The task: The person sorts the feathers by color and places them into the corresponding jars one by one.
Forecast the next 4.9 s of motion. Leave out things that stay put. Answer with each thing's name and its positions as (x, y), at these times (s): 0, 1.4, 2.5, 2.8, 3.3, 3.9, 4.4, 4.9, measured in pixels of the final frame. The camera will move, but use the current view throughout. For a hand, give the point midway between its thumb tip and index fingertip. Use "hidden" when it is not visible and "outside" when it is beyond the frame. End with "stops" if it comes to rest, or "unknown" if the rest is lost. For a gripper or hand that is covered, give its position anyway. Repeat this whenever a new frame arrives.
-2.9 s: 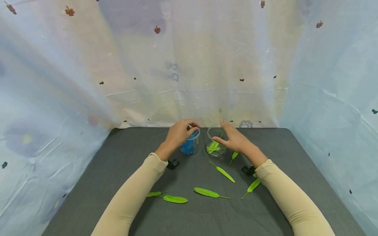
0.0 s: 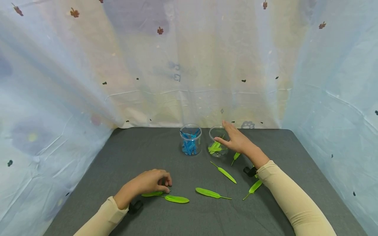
green feather: (153, 194) (156, 193) hidden hidden (167, 168) (174, 149) (185, 137) (193, 128)
left hand: (167, 191) (166, 192) (169, 183) (170, 175) (168, 162) (169, 143) (175, 132) (182, 124)

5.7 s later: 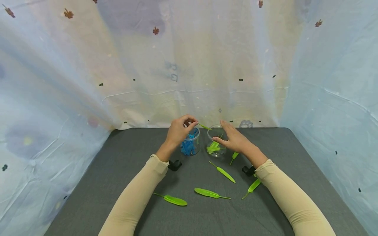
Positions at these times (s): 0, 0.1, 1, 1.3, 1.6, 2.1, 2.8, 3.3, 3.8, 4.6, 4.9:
green feather: (204, 127) (205, 128) (213, 145) hidden hidden hidden hidden hidden hidden hidden hidden
left hand: (196, 123) (196, 123) (205, 129) (202, 130) (196, 132) (185, 140) (171, 156) (165, 168) (159, 178) (156, 191) (155, 194)

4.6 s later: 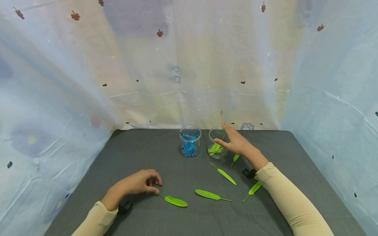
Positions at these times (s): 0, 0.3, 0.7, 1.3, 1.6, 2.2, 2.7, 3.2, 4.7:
green feather: (175, 201) (175, 201) (175, 201) (175, 201) (176, 199) (177, 184) (177, 178) (177, 163) (197, 130)
left hand: (157, 191) (156, 194) (156, 196) (155, 196) (155, 195) (157, 186) (158, 172) (160, 155) (178, 126)

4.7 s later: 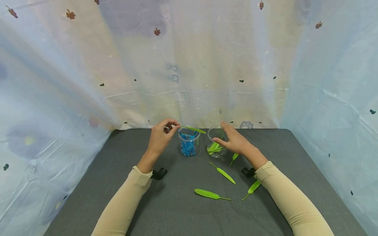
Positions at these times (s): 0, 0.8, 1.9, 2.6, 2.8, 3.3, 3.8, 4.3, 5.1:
green feather: (196, 130) (207, 130) (211, 134) (211, 137) (212, 138) (212, 137) (211, 135) (213, 141) hidden
left hand: (177, 126) (191, 127) (202, 130) (203, 130) (204, 130) (205, 130) (207, 130) (208, 133) (201, 137)

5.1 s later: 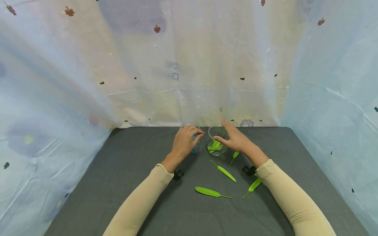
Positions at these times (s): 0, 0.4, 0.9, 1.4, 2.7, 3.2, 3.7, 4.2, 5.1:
green feather: (208, 192) (208, 192) (208, 192) (208, 192) (202, 183) (200, 182) (198, 182) (196, 181) (192, 164)
left hand: (202, 136) (199, 144) (199, 159) (208, 178) (228, 203) (228, 197) (222, 189) (207, 171) (190, 149)

